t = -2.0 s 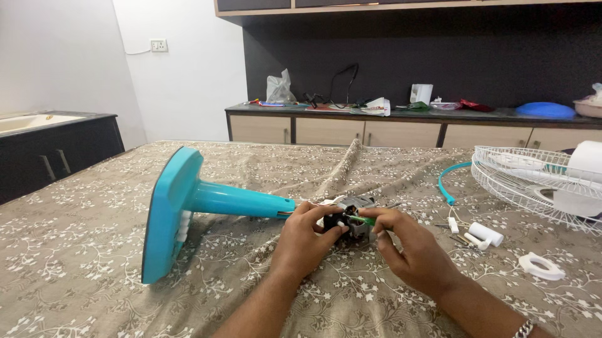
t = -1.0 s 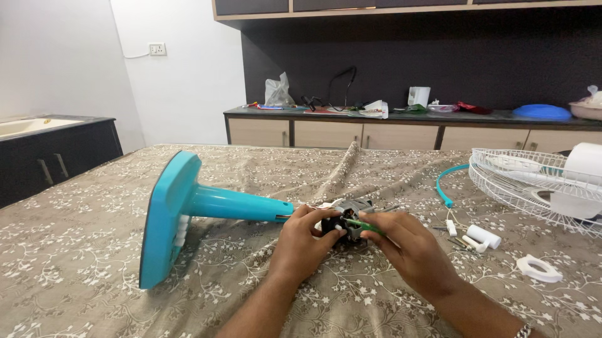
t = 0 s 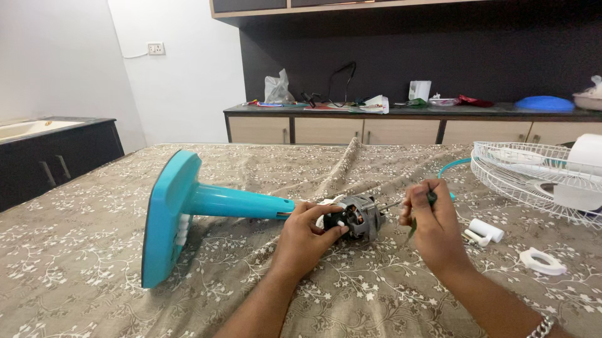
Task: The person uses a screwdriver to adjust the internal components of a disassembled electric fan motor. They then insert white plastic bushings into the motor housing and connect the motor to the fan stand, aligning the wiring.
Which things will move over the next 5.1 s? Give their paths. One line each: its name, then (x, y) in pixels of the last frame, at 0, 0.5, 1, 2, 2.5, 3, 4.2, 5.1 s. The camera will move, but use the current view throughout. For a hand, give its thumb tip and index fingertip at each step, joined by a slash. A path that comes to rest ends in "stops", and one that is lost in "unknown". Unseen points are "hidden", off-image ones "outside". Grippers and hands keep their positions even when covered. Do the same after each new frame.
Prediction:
green-handled screwdriver: (425, 202) (468, 223) (450, 225) (364, 235) (356, 239) (356, 241) (364, 237) (369, 261)
left hand: (345, 231)/(339, 208) (341, 230)/(333, 207) (340, 233)/(327, 215) (331, 231)/(326, 212) stops
right hand: (419, 186)/(411, 195) (452, 242)/(457, 236) (446, 242)/(446, 238) (349, 245)/(347, 244) (340, 244)/(344, 242) (340, 247)/(343, 247) (355, 239)/(349, 235) (356, 260)/(363, 260)

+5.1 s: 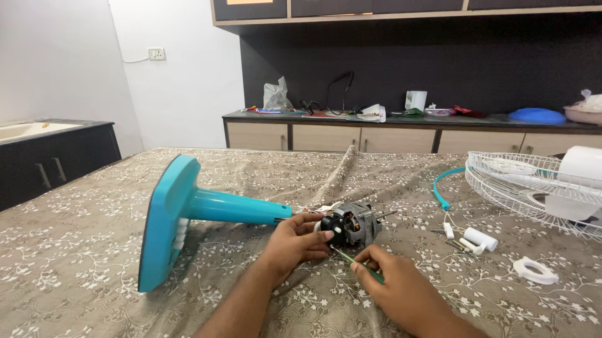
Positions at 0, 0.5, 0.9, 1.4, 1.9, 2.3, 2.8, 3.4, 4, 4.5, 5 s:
green-handled screwdriver: (365, 269) (364, 268) (365, 270) (364, 269) (355, 258) (348, 256) (347, 256) (343, 255) (338, 252) (340, 250) (355, 259)
left hand: (327, 234)/(324, 220) (328, 234)/(325, 219) (328, 235)/(324, 221) (328, 236)/(324, 221) (329, 237)/(324, 222) (328, 236)/(324, 221) (329, 237)/(324, 221) (328, 237)/(323, 221) (326, 237)/(321, 222) (316, 228)/(321, 220) (327, 232)/(322, 220)
right hand: (353, 267)/(360, 267) (355, 267)/(357, 263) (353, 270)/(360, 264) (351, 270)/(361, 264) (356, 262)/(362, 264) (355, 260)/(364, 268) (355, 265)/(364, 270) (339, 257)/(342, 268) (341, 256)/(343, 264) (344, 251)/(353, 258) (343, 257)/(349, 255)

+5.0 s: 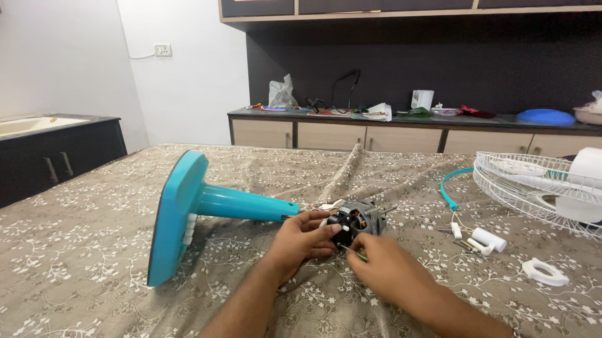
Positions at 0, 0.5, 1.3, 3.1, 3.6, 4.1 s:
green-handled screwdriver: (361, 256) (364, 257) (368, 262) (444, 263) stops
left hand: (334, 229)/(329, 217) (335, 230)/(331, 217) (333, 231)/(331, 217) (310, 220)/(316, 213) (314, 226)/(318, 215) (327, 223)/(324, 219)
right hand: (350, 254)/(356, 252) (352, 255)/(355, 254) (351, 250)/(342, 259) (535, 63)/(495, 50) unknown

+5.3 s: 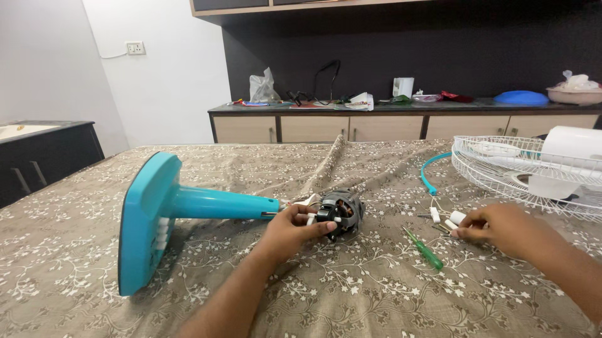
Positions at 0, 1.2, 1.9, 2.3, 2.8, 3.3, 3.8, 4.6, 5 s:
slim white plastic bushing: (453, 226) (354, 205) stops
left hand: (329, 225)/(316, 213) (328, 205)/(319, 198) stops
right hand: (455, 235)/(462, 235) (366, 204)/(361, 197) (362, 216)/(362, 205) (363, 215)/(363, 205) (363, 213)/(360, 201) (363, 216)/(362, 199) (361, 215)/(360, 195) (358, 215)/(354, 199) (358, 214)/(356, 202)

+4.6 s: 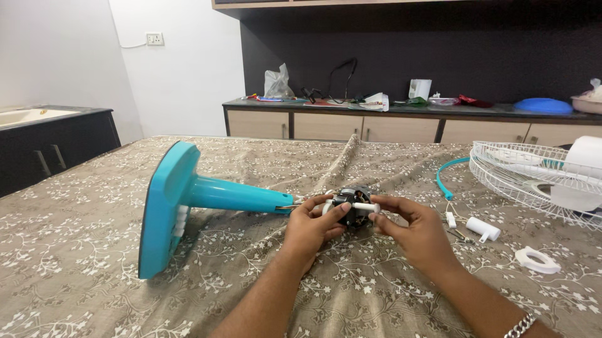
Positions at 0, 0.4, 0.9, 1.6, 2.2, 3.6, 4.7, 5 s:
left hand: (343, 207)/(332, 198) (343, 206)/(333, 197) (343, 207)/(332, 197) (342, 207)/(332, 197) (343, 206)/(332, 197) (344, 208)/(333, 197) (331, 200)/(330, 197) (329, 200)/(333, 200)

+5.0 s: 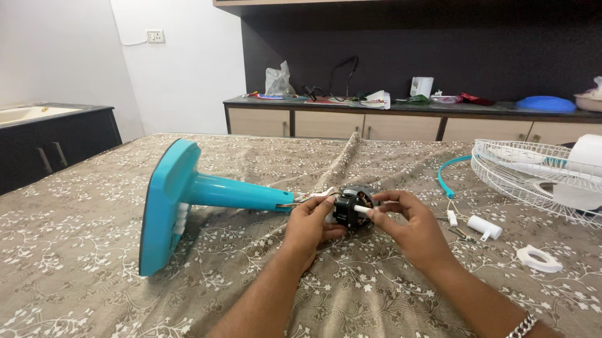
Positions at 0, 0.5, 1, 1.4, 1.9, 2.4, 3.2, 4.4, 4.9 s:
left hand: (329, 199)/(333, 199) (328, 199)/(332, 197) (328, 199)/(331, 197) (328, 199)/(332, 197) (329, 199)/(332, 196) (328, 199)/(332, 197) (328, 199)/(332, 196) (343, 207)/(323, 198) (344, 220)/(318, 202)

